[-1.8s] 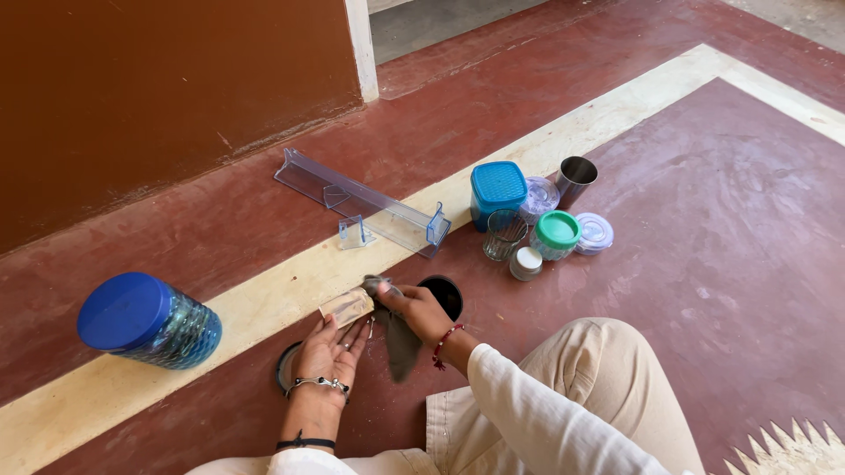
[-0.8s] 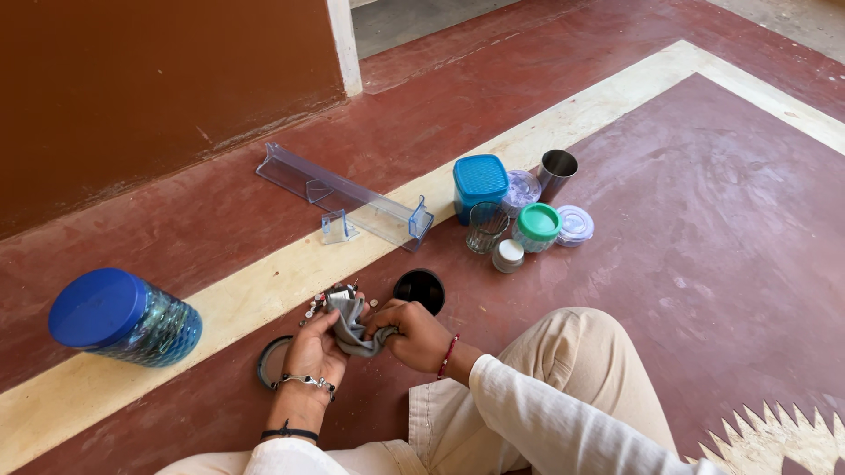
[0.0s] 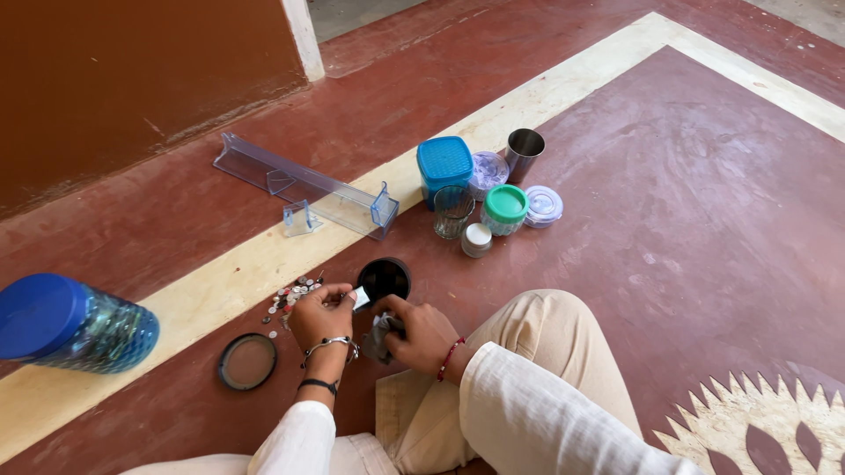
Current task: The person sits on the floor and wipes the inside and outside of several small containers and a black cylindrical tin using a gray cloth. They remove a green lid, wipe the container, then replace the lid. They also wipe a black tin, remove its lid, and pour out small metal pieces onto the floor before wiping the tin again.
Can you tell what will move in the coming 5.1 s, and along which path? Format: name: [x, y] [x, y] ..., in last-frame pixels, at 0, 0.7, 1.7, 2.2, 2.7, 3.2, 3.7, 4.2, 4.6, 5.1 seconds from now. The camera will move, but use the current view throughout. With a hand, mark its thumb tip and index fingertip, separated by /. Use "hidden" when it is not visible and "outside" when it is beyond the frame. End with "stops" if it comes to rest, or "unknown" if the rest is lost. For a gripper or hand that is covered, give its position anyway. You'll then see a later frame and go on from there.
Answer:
gray cloth: [380, 338] [376, 349] [385, 324] [380, 328] [374, 330] [347, 341] [330, 357] [311, 318] [257, 290] [295, 283]
small cream rectangular packet: [358, 298] [376, 282] [372, 267] stops
small clear plastic packet: [289, 321] [289, 321] [289, 321] [289, 321] [289, 321] [291, 317] [292, 313] [276, 294] [259, 289] [233, 281]
left hand: [353, 293]/[348, 290] [369, 284]/[365, 267] [362, 313]/[349, 281] [356, 307]/[338, 273] [355, 320]/[353, 285] [314, 328]/[316, 315] [302, 328]/[291, 308] [269, 299]/[270, 299] [235, 287]/[249, 283] [247, 287]/[244, 281]
right hand: [391, 336]/[376, 310] [386, 338]/[376, 281] [398, 319]/[404, 282] [392, 321]/[400, 281] [385, 327]/[380, 292] [366, 340]/[347, 332] [342, 344]/[336, 340] [314, 293]/[313, 292] [271, 299]/[241, 277] [302, 266]/[280, 246]

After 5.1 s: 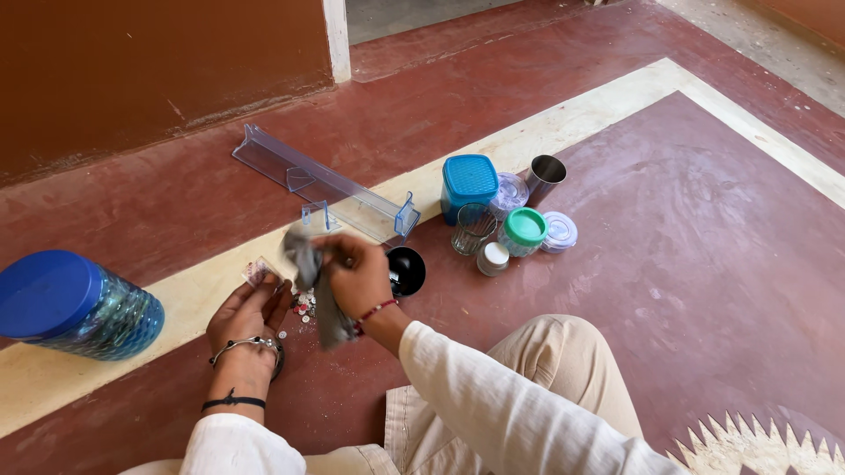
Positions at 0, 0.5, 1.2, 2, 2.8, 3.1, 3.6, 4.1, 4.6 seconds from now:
gray cloth: [314, 280] [308, 284] [371, 301] [436, 336] [430, 324] stops
small clear plastic packet: [257, 273] [276, 292] [343, 282] [395, 271] hidden hidden hidden hidden hidden
bunch of metal safety pins: [315, 319] [315, 319] [315, 319] [315, 319] [318, 316] [318, 315] [322, 311] [316, 312] [316, 295]
left hand: [268, 280]/[265, 274] [300, 283]/[301, 269] [349, 297]/[341, 289] [394, 274]/[391, 268] [339, 301]/[342, 297] [314, 317]/[316, 306] [326, 311]/[327, 290] [329, 308]/[323, 301] [306, 290]/[314, 293]
right hand: [330, 264]/[310, 242] [293, 278]/[307, 260] [361, 279]/[378, 284] [431, 306]/[406, 267] [377, 341]/[367, 330] [355, 340]/[354, 331] [346, 315]/[344, 294] [347, 323]/[336, 298] [331, 297]/[332, 290]

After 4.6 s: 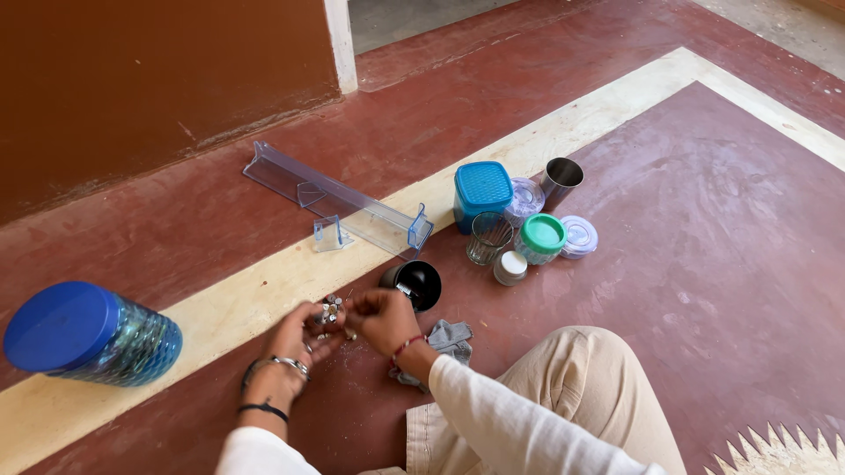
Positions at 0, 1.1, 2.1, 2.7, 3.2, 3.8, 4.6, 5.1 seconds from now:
bunch of metal safety pins: [327, 315] [287, 322] [292, 322] [293, 326] [298, 316] [302, 326] stops
left hand: [318, 309]/[326, 311] [288, 297]/[301, 303] [290, 300]/[306, 305] [310, 308]/[311, 307] [323, 314]/[318, 314] [303, 307]/[308, 312] [327, 306]/[322, 315] [306, 305]/[314, 307]
right hand: [343, 316]/[344, 309] [326, 334]/[333, 325] [332, 303]/[329, 285] [325, 315]/[326, 306] [326, 312]/[333, 307] [338, 301]/[335, 297] [327, 304]/[333, 303] [326, 299]/[321, 289]

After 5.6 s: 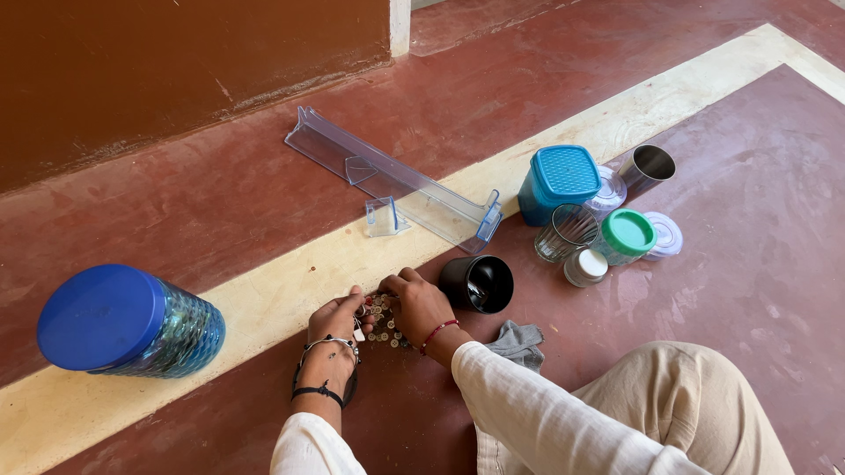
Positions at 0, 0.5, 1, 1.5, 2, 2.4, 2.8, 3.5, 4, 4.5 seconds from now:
gray cloth: [516, 346] [516, 346] [516, 346] [516, 346] [516, 346] [516, 346] [516, 346] [516, 346] [516, 346] [502, 383]
bunch of metal safety pins: [359, 326] [357, 327] [360, 332] [368, 325] [368, 324] [369, 322] [369, 322] [363, 314] [391, 328] [402, 344]
left hand: [361, 291]/[365, 300] [363, 293]/[364, 298] [368, 297]/[371, 304] [372, 295]/[379, 297] [373, 294]/[380, 296] [371, 294]/[379, 294] [373, 292]/[378, 293] [351, 289]/[370, 294] [391, 296]/[398, 302] [402, 314]/[405, 315]
right hand: [396, 301]/[386, 289] [383, 298]/[385, 293] [391, 324]/[393, 315] [416, 294]/[402, 279] [404, 307]/[397, 302] [400, 294]/[395, 287] [410, 303]/[413, 289] [384, 309]/[393, 300] [432, 309]/[429, 302] [475, 390]/[485, 349]

